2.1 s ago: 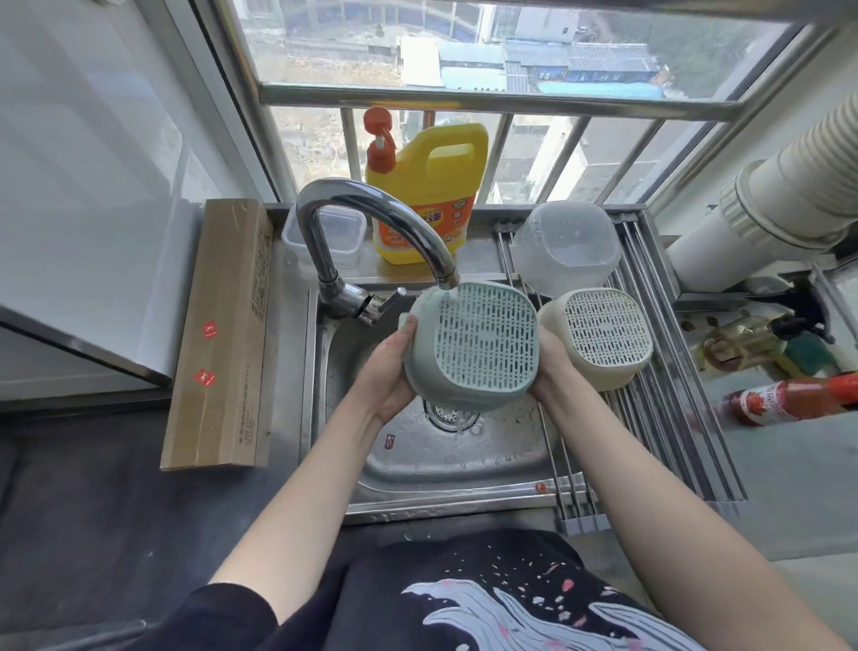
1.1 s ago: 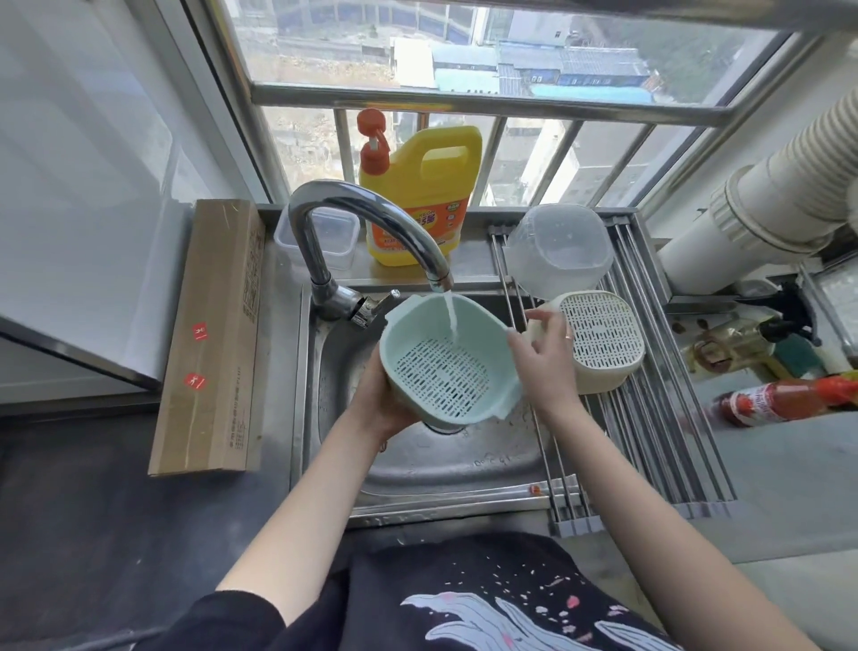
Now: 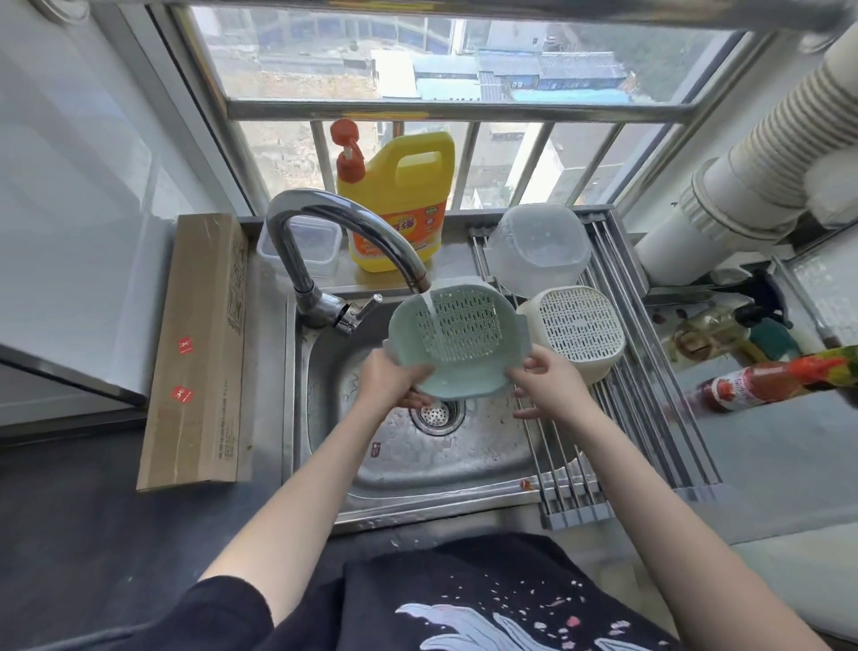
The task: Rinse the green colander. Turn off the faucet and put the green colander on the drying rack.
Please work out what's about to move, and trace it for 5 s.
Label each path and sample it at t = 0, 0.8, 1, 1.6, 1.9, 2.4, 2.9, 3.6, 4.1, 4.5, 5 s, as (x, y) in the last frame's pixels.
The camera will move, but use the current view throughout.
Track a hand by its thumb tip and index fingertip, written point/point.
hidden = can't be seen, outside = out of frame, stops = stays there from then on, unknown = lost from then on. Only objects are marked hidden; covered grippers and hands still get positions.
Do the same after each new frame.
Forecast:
green plastic colander: (459, 341) (498, 352) (484, 384) (474, 412) (477, 419) (483, 413) (485, 393) (453, 399) (448, 421) (452, 385) (464, 405)
left hand: (427, 375)/(414, 375) (421, 338)/(444, 344) (391, 320)/(409, 330) (350, 237)/(359, 235) (350, 281)/(366, 276) (354, 289)/(366, 284) (356, 289)/(369, 285) (433, 353)/(436, 386) (459, 426)/(431, 378) (403, 368)/(381, 331) (367, 395)/(361, 378)
right hand: (503, 369)/(503, 351) (516, 365)/(560, 316) (475, 426)/(523, 357) (483, 444)/(514, 380) (485, 448)/(517, 383) (488, 440)/(526, 379) (480, 406)/(532, 366) (495, 372)/(475, 395) (479, 406)/(485, 342) (467, 407)/(483, 376) (475, 403)/(489, 396)

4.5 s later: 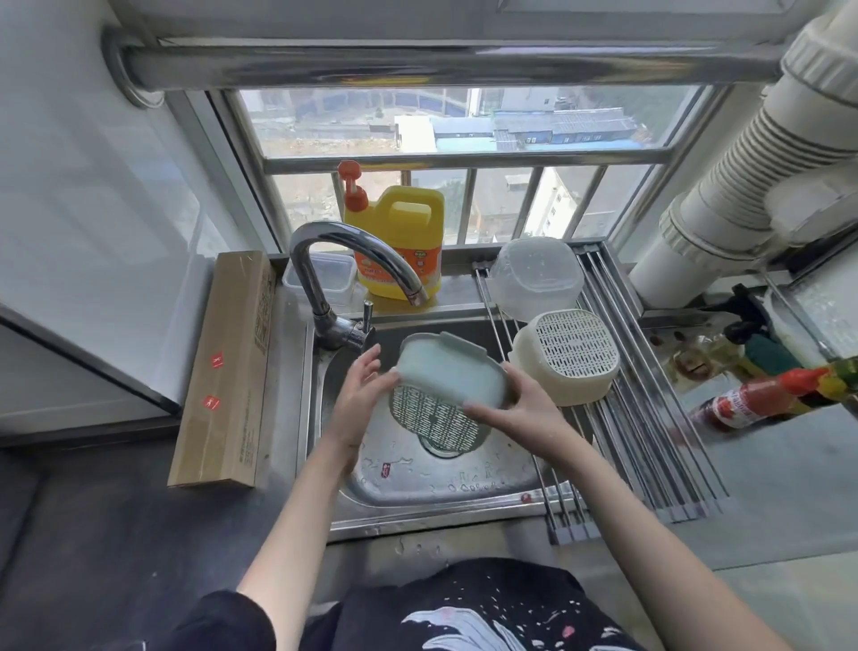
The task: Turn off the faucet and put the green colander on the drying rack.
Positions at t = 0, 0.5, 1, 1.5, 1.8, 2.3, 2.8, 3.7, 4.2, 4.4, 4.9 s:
green plastic colander: (448, 391) (462, 414) (428, 422) (447, 387) (451, 391) (443, 422) (431, 417) (445, 454) (586, 465) (610, 466) (612, 465)
left hand: (403, 374)/(386, 345) (374, 405)/(369, 391) (406, 395)/(416, 396) (446, 460)/(465, 436) (419, 416)/(376, 413) (388, 429)/(391, 379) (381, 394)/(365, 435) (391, 441)/(380, 451) (509, 457)/(506, 475) (536, 459)/(555, 497) (542, 451)/(561, 489)
right hand: (460, 409)/(477, 384) (470, 410)/(487, 408) (488, 426)/(488, 449) (490, 412)/(490, 394) (492, 410)/(507, 374) (489, 396)/(474, 411) (502, 393)/(481, 455) (513, 389)/(512, 404) (650, 422)/(616, 430) (656, 434)/(630, 451) (676, 426)/(675, 421)

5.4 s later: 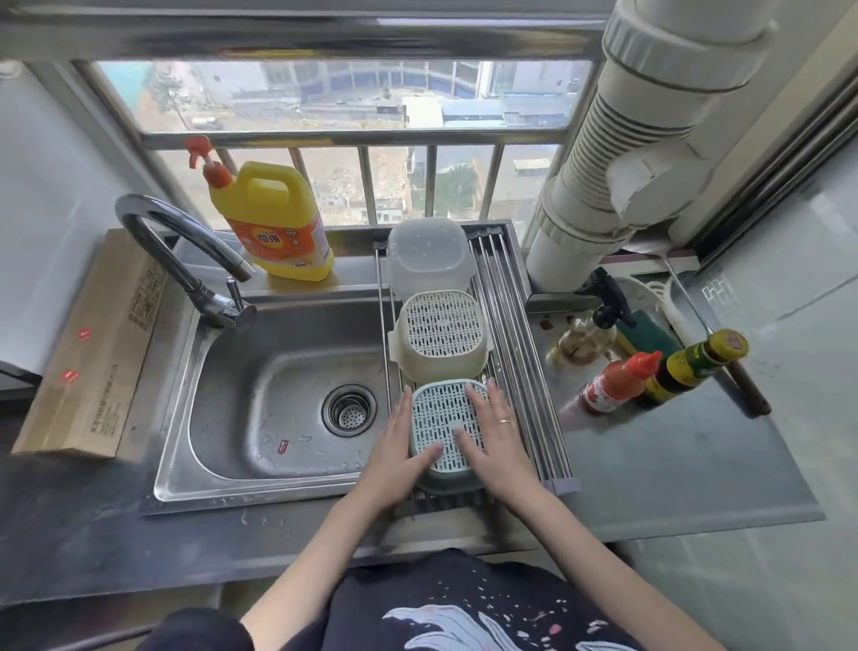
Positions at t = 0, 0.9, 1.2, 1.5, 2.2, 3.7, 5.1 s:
left hand: (449, 442)/(409, 385) (448, 471)/(425, 394) (450, 471)/(426, 395) (443, 394)/(423, 346) (447, 378)/(438, 343) (397, 438)/(398, 425) (444, 410)/(431, 370)
right hand: (452, 425)/(466, 381) (446, 367)/(452, 331) (444, 372)/(453, 334) (449, 368)/(457, 328) (450, 367)/(456, 332) (488, 376)/(486, 363) (455, 401)/(458, 360)

